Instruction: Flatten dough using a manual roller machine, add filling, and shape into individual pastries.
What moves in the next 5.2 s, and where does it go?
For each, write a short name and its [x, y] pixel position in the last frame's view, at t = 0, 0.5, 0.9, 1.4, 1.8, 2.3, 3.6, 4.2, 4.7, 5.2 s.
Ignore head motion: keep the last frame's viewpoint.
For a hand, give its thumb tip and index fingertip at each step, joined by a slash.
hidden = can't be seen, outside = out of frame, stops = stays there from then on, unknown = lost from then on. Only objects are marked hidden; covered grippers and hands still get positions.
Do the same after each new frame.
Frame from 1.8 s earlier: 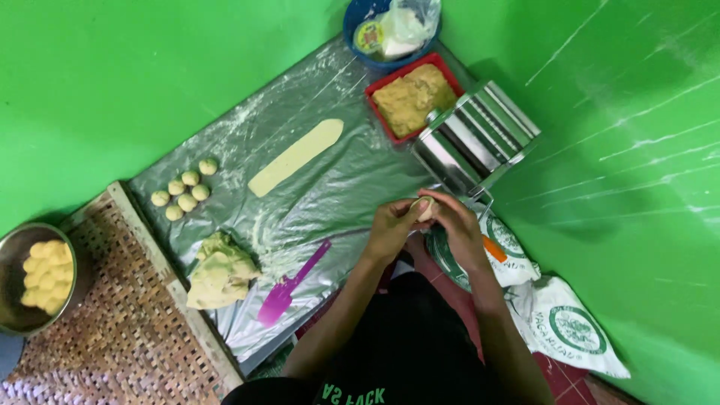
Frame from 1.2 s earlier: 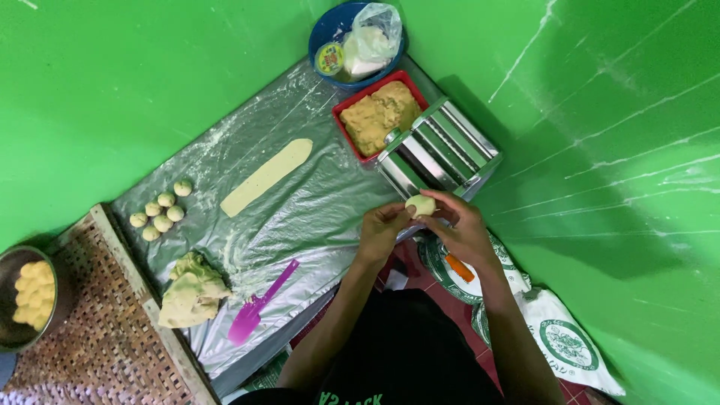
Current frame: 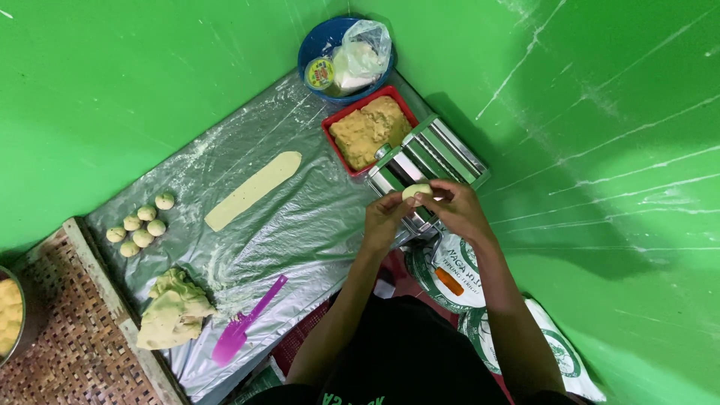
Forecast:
small pale dough piece: [417, 192] [419, 186] [420, 178] [413, 180] stops
pasta machine crank with orange handle: [448, 281] [448, 281] [448, 281] [448, 281] [436, 284] [457, 294] [477, 243] [439, 277] [451, 296] [506, 251]
left hand: [413, 199]/[410, 195] [418, 196]/[412, 190] [410, 203]/[407, 164] [421, 192]/[412, 168] [420, 193]/[413, 169] [427, 191]/[417, 172] [382, 172]/[410, 178] [391, 166]/[405, 180] [364, 195]/[391, 199] [390, 197]/[390, 199]
right hand: [420, 200]/[425, 189] [421, 193]/[424, 185] [417, 181]/[423, 176] [457, 215]/[462, 212] [424, 283]/[435, 289] [445, 292]/[454, 308] [471, 242]/[478, 249] [429, 278]/[436, 289] [437, 300]/[446, 306] [488, 249]/[503, 265]

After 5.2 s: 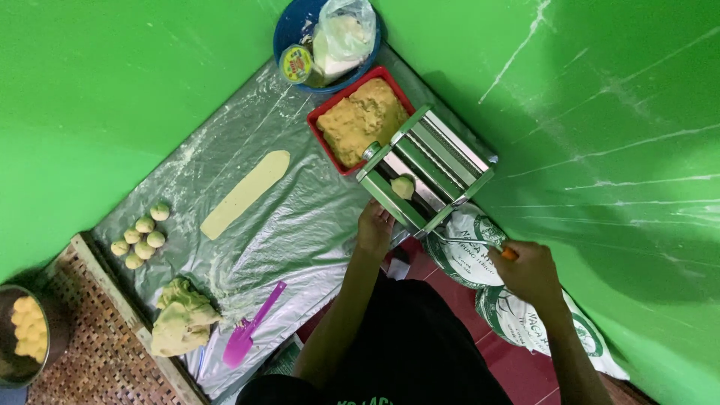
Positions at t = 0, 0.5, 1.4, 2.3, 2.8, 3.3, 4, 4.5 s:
small pale dough piece: [403, 186] [403, 186] [403, 186] [391, 183] [388, 188] [377, 215] [359, 217] [360, 215]
pasta machine crank with orange handle: [510, 254] [475, 236] [457, 302] [476, 229] [433, 275] [462, 296] [501, 229] [462, 239]
left hand: [380, 197]/[381, 197] [372, 201]/[381, 204] [376, 210]/[384, 205] [382, 204]/[377, 207] [382, 201]/[382, 207] [368, 221]/[371, 217] [339, 240]/[343, 242] [346, 225]/[343, 227]
right hand: [489, 253]/[506, 268] [467, 233]/[474, 242] [441, 301]/[458, 319] [468, 229]/[476, 238] [423, 273]/[434, 284] [446, 296]/[461, 312] [492, 227]/[498, 236] [456, 239]/[463, 248]

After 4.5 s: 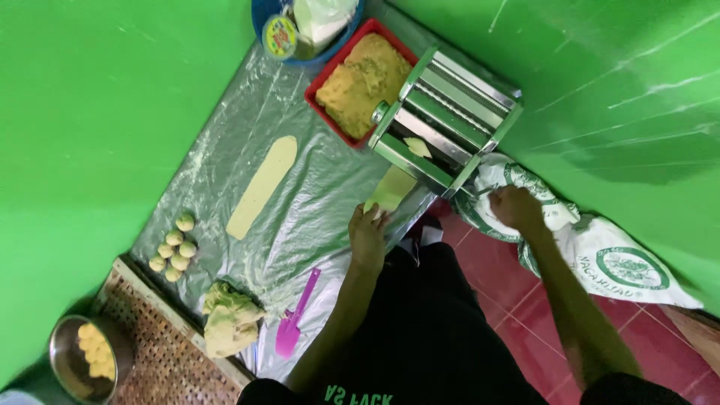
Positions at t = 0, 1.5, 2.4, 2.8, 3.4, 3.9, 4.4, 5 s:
small pale dough piece: [393, 188] [393, 191] [380, 203] [379, 212] [377, 213] [371, 212] [368, 226] [330, 235]
pasta machine crank with orange handle: [498, 197] [552, 165] [471, 248] [508, 254] [560, 174] [486, 219] [486, 230] [486, 230]
left hand: [376, 202]/[374, 204] [373, 215]/[372, 219] [358, 231]/[354, 235] [355, 248]/[351, 252] [345, 251]/[344, 252] [353, 248]/[346, 253] [330, 266]/[333, 272] [256, 287]/[268, 288]
right hand: [491, 198]/[498, 206] [544, 170]/[550, 178] [462, 241]/[478, 255] [493, 254]/[513, 264] [550, 173]/[565, 182] [469, 221]/[493, 198] [401, 205]/[374, 224] [383, 192]/[372, 178]

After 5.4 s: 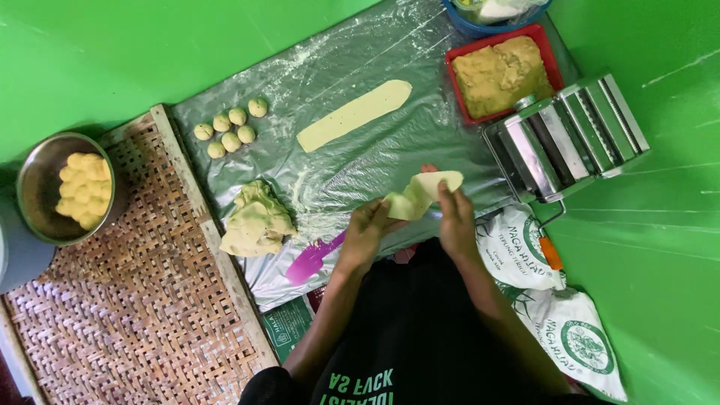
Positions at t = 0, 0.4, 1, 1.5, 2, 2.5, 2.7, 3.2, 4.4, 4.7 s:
small pale dough piece: [420, 194] [401, 209] [407, 205] [403, 207] [410, 207] [419, 189] [417, 187] [413, 192] [430, 210] [421, 208]
left hand: [385, 200]/[399, 203] [393, 209]/[409, 210] [391, 201]/[403, 200] [363, 209]/[373, 208] [378, 213]/[386, 209] [411, 209]/[421, 190] [412, 214]/[419, 191] [400, 198]/[404, 189] [414, 207]/[413, 199] [400, 196]/[418, 194]
right hand: [440, 179]/[428, 165] [404, 212]/[400, 185] [461, 199]/[447, 203] [447, 195]/[441, 192] [432, 204]/[429, 200] [427, 203]/[425, 180] [422, 205]/[422, 178] [451, 195]/[451, 172] [436, 197]/[432, 198] [428, 201]/[431, 198]

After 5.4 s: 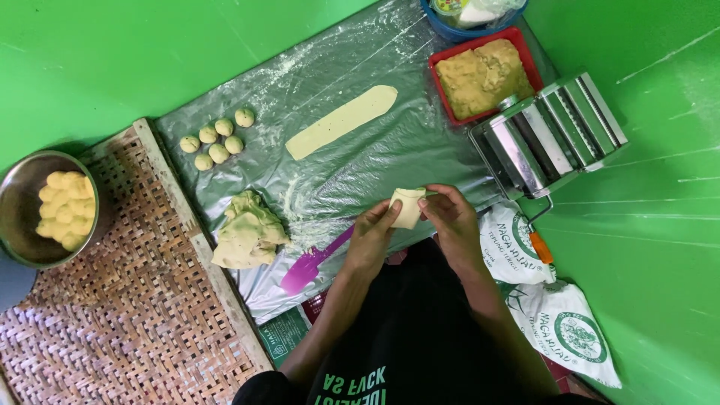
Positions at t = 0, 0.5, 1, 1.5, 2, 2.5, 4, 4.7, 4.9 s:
small pale dough piece: [406, 207] [407, 205] [413, 204] [413, 208] [432, 211] [451, 222] [530, 152] stops
pasta machine crank with orange handle: [541, 249] [541, 249] [541, 249] [541, 249] [541, 249] [541, 249] [541, 249] [507, 251] [498, 261]
left hand: [399, 202]/[407, 199] [407, 205]/[402, 199] [423, 217]/[417, 201] [413, 211]/[402, 193] [433, 215]/[428, 199] [463, 236]/[454, 217] [535, 175]/[541, 135] [535, 168]/[542, 137] [532, 169]/[538, 137]
right hand: [419, 202]/[423, 189] [413, 210]/[417, 194] [417, 211]/[421, 200] [417, 214]/[425, 202] [439, 209]/[438, 210] [459, 221]/[463, 211] [530, 159]/[542, 157] [498, 250]/[508, 247] [490, 262]/[495, 266]

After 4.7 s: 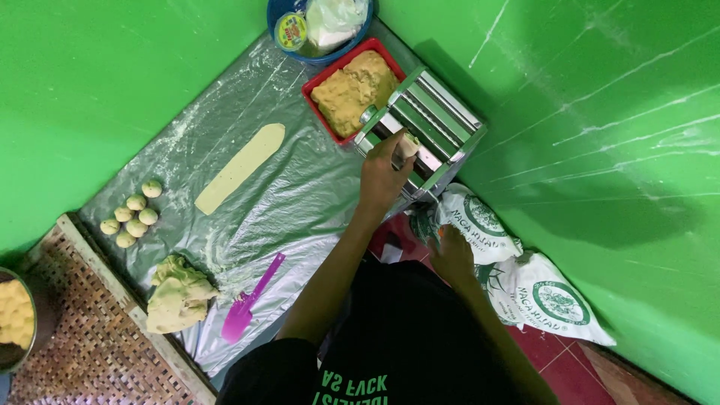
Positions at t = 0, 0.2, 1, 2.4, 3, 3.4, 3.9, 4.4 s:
pasta machine crank with orange handle: [438, 237] [431, 250] [488, 220] [439, 241] [441, 252] [503, 212] [483, 193] [440, 234]
left hand: [412, 160]/[403, 130] [412, 160]/[402, 131] [411, 162]/[403, 135] [375, 163]/[383, 166] [378, 166]/[379, 165] [390, 191]/[385, 180] [372, 172]/[378, 170] [378, 166]/[381, 176]
right hand: [428, 239]/[441, 233] [421, 254]/[433, 254] [466, 225]/[490, 240] [434, 236]/[444, 256] [425, 249]/[444, 271] [488, 216]/[502, 225] [472, 199]/[481, 207] [431, 238]/[439, 240]

